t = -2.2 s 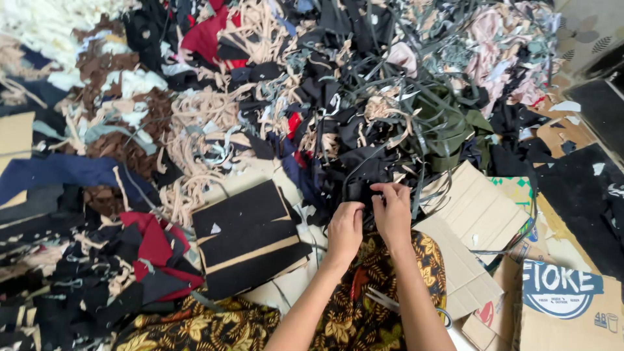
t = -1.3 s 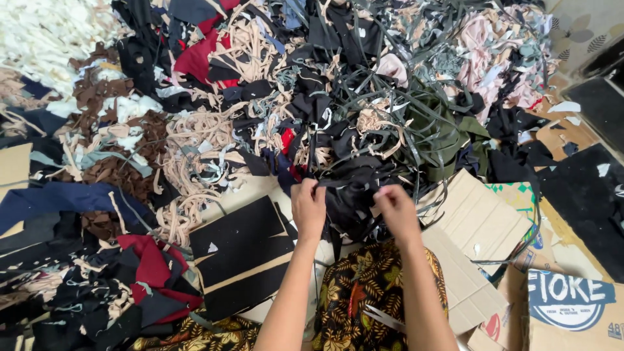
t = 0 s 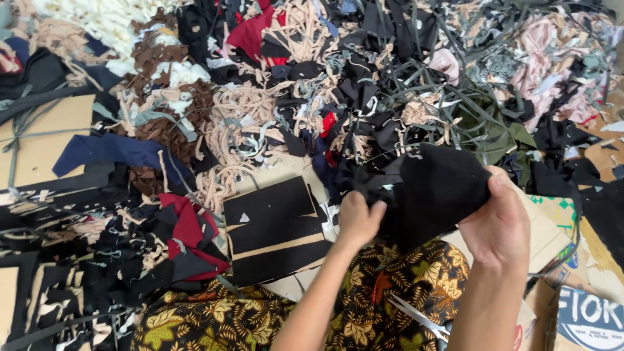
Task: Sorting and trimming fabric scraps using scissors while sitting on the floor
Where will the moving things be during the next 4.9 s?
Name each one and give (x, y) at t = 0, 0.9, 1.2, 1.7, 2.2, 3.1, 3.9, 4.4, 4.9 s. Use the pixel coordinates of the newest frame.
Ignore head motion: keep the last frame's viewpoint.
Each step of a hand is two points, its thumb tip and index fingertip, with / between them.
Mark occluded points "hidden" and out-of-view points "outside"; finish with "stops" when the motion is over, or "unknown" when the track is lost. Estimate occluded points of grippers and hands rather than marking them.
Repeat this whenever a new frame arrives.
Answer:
black fabric piece: (431, 193) (295, 225) (294, 241) (290, 226) (285, 238) (279, 232) (287, 228) (281, 228) (281, 228)
black-handled scissors: (425, 321) (425, 321) (425, 321) (425, 321) (425, 321) (425, 321) (425, 321) (431, 318) (409, 294)
left hand: (382, 201)/(364, 206) (227, 214)/(241, 206) (236, 247)/(234, 234) (234, 236)/(230, 218) (231, 255)/(235, 264) (231, 264)/(227, 251) (299, 238)/(299, 223) (321, 210)/(328, 204) (320, 200)/(329, 199)
right hand: (493, 181)/(485, 174) (354, 220)/(349, 219) (338, 223)/(338, 223) (349, 218)/(345, 207) (348, 229)/(347, 226) (335, 216)/(331, 222) (358, 225)/(353, 221) (443, 336)/(445, 311) (400, 323)/(391, 295)

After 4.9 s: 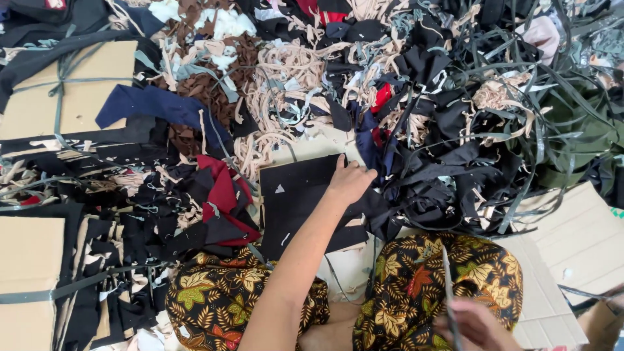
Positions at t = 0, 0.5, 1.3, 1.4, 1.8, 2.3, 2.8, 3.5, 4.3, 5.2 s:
black fabric piece: (315, 202) (338, 205) (329, 218) (328, 219) (320, 231) (315, 238) (313, 244) (311, 239) stops
black-handled scissors: (449, 297) (374, 243) (368, 245) (369, 241) (365, 251) (362, 258) (362, 257) (352, 241) (350, 218) (374, 225)
left hand: (358, 180)/(368, 180) (366, 180)/(379, 162) (345, 205)/(361, 163) (346, 207)/(364, 165) (345, 224)/(370, 187) (347, 237)/(364, 179) (351, 238)/(362, 177) (346, 235)/(356, 184) (347, 220)/(334, 218) (337, 216)/(349, 205)
right hand: (436, 326)/(429, 295) (369, 253)/(363, 253) (371, 265)/(357, 256) (373, 263)/(358, 254) (370, 273)/(358, 260) (372, 280)/(354, 267) (373, 278)/(350, 258) (357, 255)/(342, 248) (347, 233)/(358, 222) (365, 252)/(386, 229)

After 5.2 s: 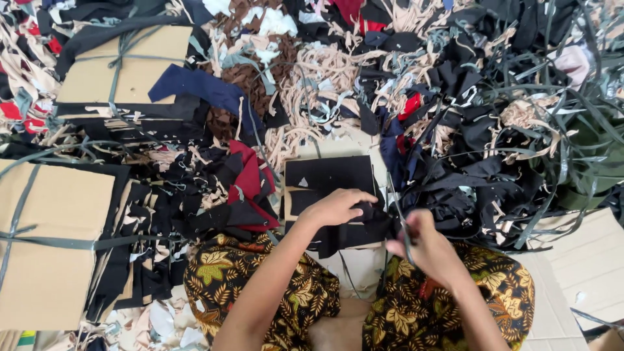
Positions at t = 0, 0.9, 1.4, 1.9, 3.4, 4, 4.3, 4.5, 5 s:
black fabric piece: (337, 228) (330, 222) (335, 222) (340, 215) (328, 211) stops
black-handled scissors: (402, 220) (436, 335) (436, 335) (436, 335) hidden hidden hidden hidden hidden
left hand: (362, 211)/(375, 202) (351, 205)/(366, 182) (363, 221)/(370, 167) (295, 207)/(297, 205) (294, 232)/(298, 224) (287, 243)/(292, 238) (325, 219)/(314, 193) stops
right hand: (388, 247)/(409, 228) (421, 219)/(419, 214) (360, 210)/(365, 198) (386, 203)/(385, 200) (336, 217)/(329, 195) stops

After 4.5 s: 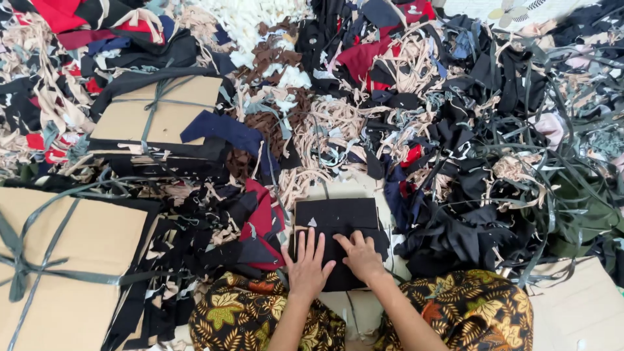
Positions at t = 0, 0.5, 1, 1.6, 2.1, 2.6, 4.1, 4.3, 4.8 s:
looped beige fabric strip: hidden (300, 182) (296, 182) (327, 189) (347, 254) (346, 241) (344, 231) stops
bunch of beige fabric strips: hidden hidden hidden hidden hidden (305, 186) (305, 175) (316, 183) (327, 232)
left hand: (334, 261)/(323, 234) (334, 260)/(323, 232) (294, 192)/(295, 184) (335, 217)/(337, 213) (332, 221)/(338, 212) (313, 219)/(315, 218) (305, 174)/(332, 177) (300, 159)/(313, 158) (325, 164)/(337, 166)
right hand: (345, 260)/(336, 236) (348, 259)/(336, 236) (357, 259)/(346, 243) (329, 183)/(314, 191) (366, 286)/(354, 281) (356, 225)/(359, 215) (324, 183)/(323, 182) (354, 249)/(345, 243) (372, 303)/(362, 281)

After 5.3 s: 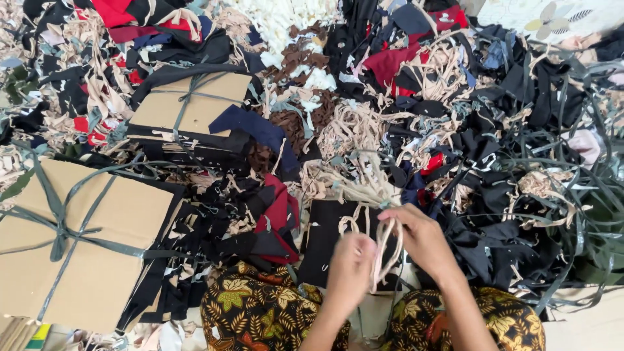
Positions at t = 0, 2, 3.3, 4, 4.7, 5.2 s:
black-handled scissors: hidden hidden hidden (386, 199) (372, 194) (372, 195)
bunch of beige fabric strips: (376, 210) (353, 230) (357, 231) (355, 223) stops
left hand: (369, 241)/(374, 242) (345, 226)/(330, 206) (365, 199)/(358, 197) (361, 194)/(367, 198) stops

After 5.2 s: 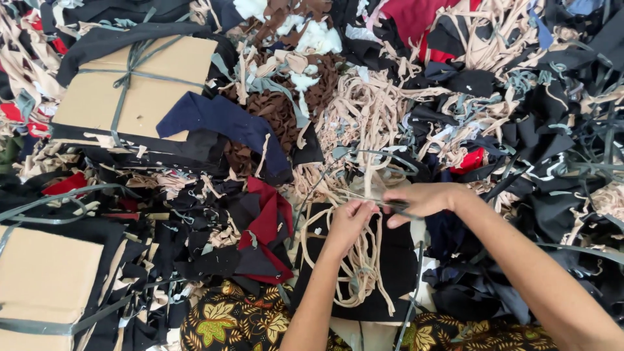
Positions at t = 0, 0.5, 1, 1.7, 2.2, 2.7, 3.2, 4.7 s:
black-handled scissors: (382, 203) (380, 203) (379, 204) (390, 262) (382, 274) (362, 267) (392, 208) (430, 197)
bunch of beige fabric strips: (356, 249) (357, 248) (355, 253) (343, 240) (342, 257) stops
left hand: (371, 205)/(377, 211) (376, 206)/(377, 221) (377, 204)/(377, 220) (370, 286)/(355, 255) (305, 280)/(302, 265) (332, 283)/(319, 268) (312, 207)/(305, 197) (316, 172)/(306, 176)
right hand: (388, 226)/(379, 209) (379, 230)/(370, 207) (384, 232)/(381, 207) (367, 280)/(385, 268) (350, 289)/(360, 278) (354, 283)/(366, 269) (377, 225)/(394, 211) (402, 203)/(415, 190)

